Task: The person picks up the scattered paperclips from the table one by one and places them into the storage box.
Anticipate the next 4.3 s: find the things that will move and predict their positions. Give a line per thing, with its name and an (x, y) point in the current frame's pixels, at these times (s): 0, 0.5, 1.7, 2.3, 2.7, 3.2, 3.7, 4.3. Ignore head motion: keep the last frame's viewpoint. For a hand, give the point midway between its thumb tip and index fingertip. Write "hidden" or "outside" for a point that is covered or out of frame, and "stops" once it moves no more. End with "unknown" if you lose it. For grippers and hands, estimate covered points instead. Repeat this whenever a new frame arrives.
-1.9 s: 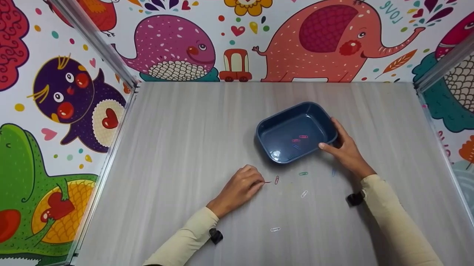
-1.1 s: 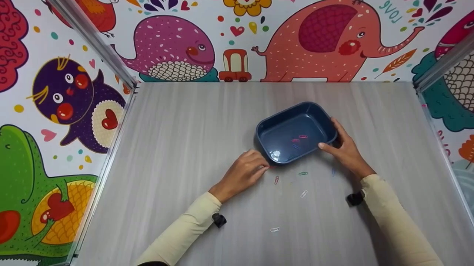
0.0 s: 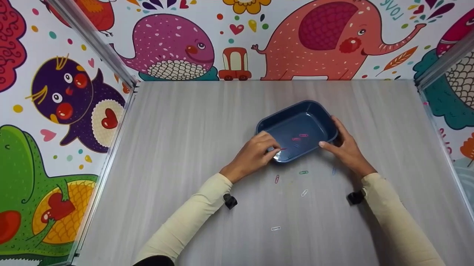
red paperclip: (283, 149) (285, 143) (287, 131) (293, 130) (297, 130) (299, 131) (297, 135) hidden
left hand: (280, 153) (282, 146) (284, 134) (290, 133) (294, 133) (296, 133) (297, 135) (303, 136)

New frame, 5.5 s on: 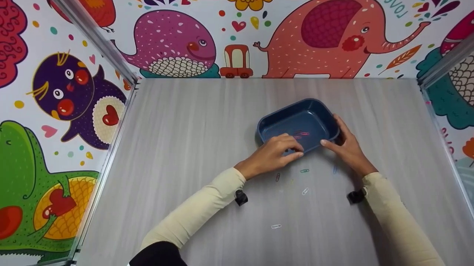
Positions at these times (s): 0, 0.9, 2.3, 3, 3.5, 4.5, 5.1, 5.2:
white paperclip: (276, 226) (276, 226) (276, 226) (278, 229) (280, 227) (282, 201) (279, 184) (278, 180)
left hand: (303, 158) (292, 204) (275, 229) (274, 227) (276, 225) (276, 204) (273, 188) (273, 184)

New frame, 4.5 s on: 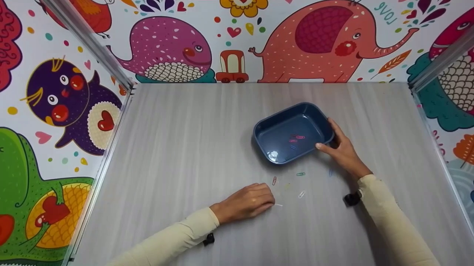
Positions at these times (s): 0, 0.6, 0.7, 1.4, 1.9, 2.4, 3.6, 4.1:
white paperclip: (278, 205) (276, 188) (275, 184) (273, 160) (276, 147) (279, 139) (290, 133) (293, 131)
left hand: (273, 207) (270, 192) (270, 188) (270, 165) (272, 153) (275, 145) (287, 136) (289, 135)

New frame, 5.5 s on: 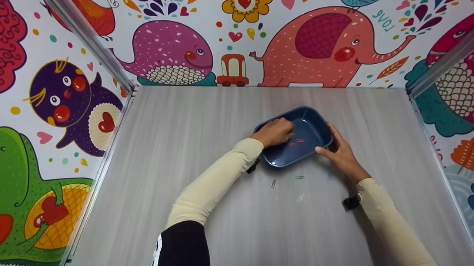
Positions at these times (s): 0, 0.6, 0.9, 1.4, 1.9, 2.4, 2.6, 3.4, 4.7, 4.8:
left hand: (291, 138) (297, 137) (299, 141) (293, 153) (281, 167) (275, 180) (273, 181) (276, 186) stops

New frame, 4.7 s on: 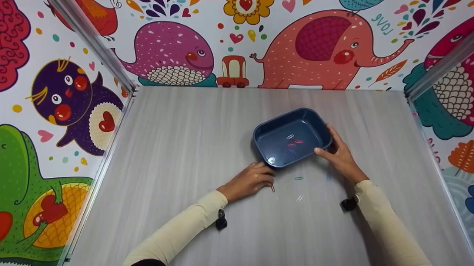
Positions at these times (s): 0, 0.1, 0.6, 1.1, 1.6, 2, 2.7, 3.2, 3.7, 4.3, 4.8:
dark red paperclip: (273, 188) (273, 188) (273, 189) (274, 188) (273, 185) (274, 186) (275, 180) (275, 172) (277, 163) (280, 151) (284, 145)
left hand: (273, 188) (273, 188) (273, 189) (274, 190) (273, 186) (273, 187) (272, 182) (271, 175) (274, 166) (277, 153) (281, 147)

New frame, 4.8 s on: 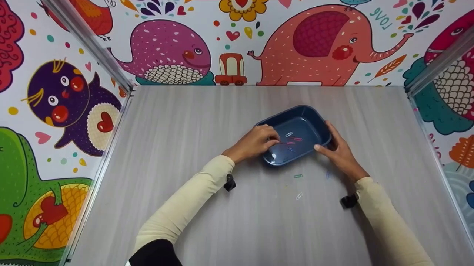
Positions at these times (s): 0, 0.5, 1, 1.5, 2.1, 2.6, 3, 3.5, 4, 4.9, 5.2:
left hand: (280, 145) (282, 147) (281, 143) (281, 142) (282, 143) (284, 141) (285, 144) (287, 147) (296, 160) (299, 185) (296, 188)

